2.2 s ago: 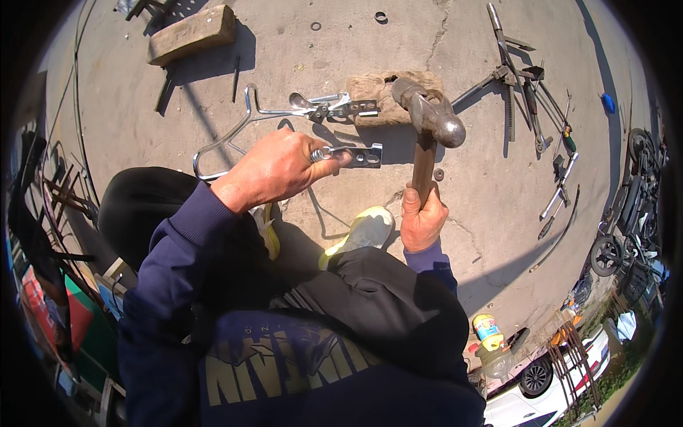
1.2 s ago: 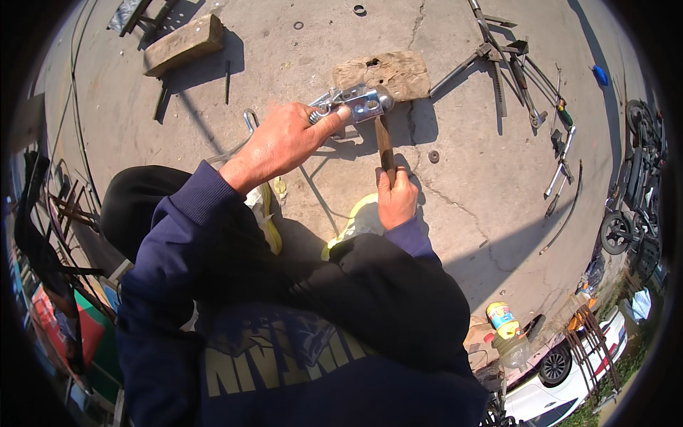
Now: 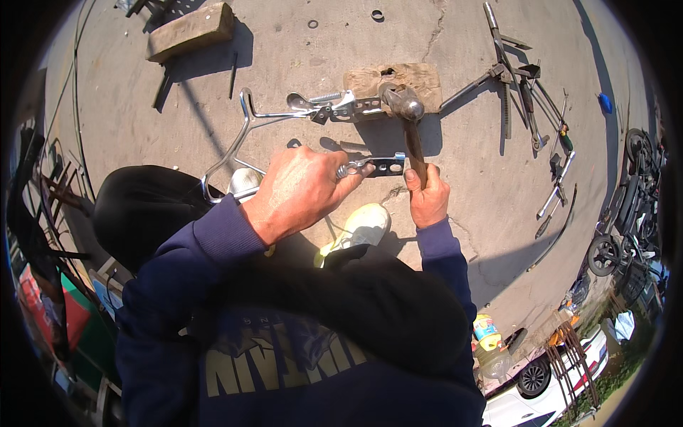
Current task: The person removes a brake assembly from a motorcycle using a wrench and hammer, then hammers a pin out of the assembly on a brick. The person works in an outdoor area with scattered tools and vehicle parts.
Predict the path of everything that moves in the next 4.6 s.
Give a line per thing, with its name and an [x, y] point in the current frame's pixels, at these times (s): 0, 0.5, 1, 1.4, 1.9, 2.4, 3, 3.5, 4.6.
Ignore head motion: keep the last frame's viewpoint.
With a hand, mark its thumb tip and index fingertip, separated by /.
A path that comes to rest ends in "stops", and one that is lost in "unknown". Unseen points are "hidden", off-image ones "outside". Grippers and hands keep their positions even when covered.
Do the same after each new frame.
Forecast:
ball-peen hammer with wooden handle: [410, 126] [411, 133] [406, 138] [419, 143] [408, 150] [423, 137] [445, 168] [440, 204] [442, 209]
chrome U-shaped kickstand with spring and brackets: [272, 123] [274, 124] [274, 122] [275, 121] [271, 119] [274, 110] [324, 116] [371, 112] [442, 236]
left hand: [362, 174]/[331, 176] [367, 163]/[341, 166] [366, 163]/[337, 171] [355, 158]/[331, 164] [358, 165]/[332, 168] [358, 159]/[323, 163] [355, 122]/[327, 147] [253, 95]/[276, 174] [172, 60]/[246, 169]
right hand: [405, 169]/[414, 170] [405, 175]/[415, 178] [405, 177]/[414, 176] [412, 175]/[420, 174] [401, 185]/[413, 181] [413, 169]/[425, 164] [431, 203]/[430, 215] [457, 205]/[471, 190] [587, 237]/[552, 149]

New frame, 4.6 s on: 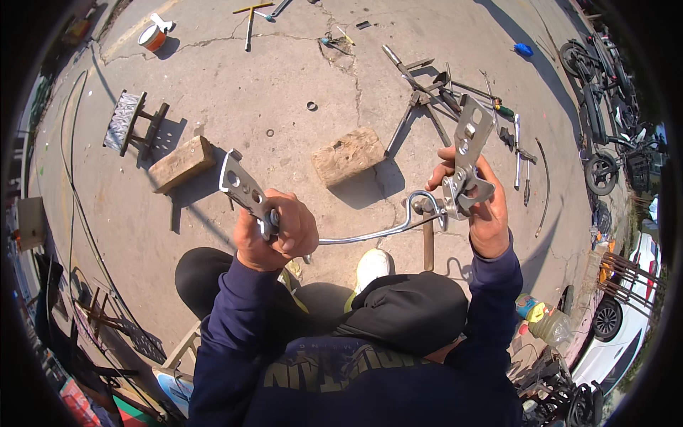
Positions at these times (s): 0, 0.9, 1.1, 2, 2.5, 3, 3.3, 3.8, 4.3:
chrome U-shaped kickstand with spring and brackets: [374, 234] [310, 178] [411, 78] hidden hidden hidden hidden [583, 4] [564, 8]
left hand: [241, 201]/[279, 240] [332, 184]/[305, 218] [492, 192]/[402, 209] unknown
right hand: [474, 188]/[444, 151] [339, 305]/[348, 294] [362, 296]/[359, 293] unknown

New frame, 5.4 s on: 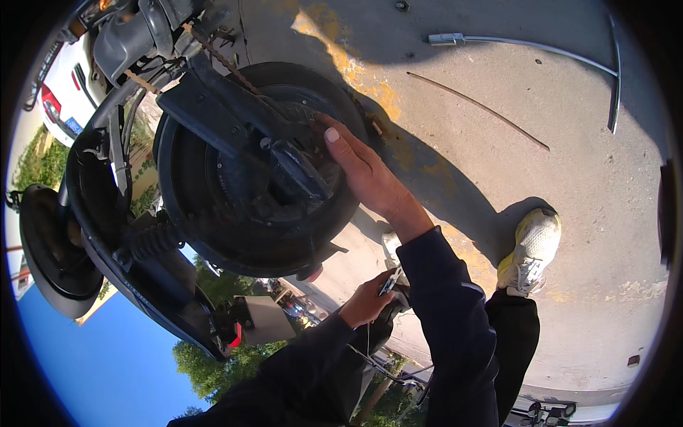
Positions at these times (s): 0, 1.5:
chrome U-shaped kickstand with spring and brackets: [384, 331] [381, 297]
left hand: [393, 293]/[397, 271] [339, 236]/[331, 247]
right hand: [351, 125]/[331, 118] [337, 146]/[313, 125]

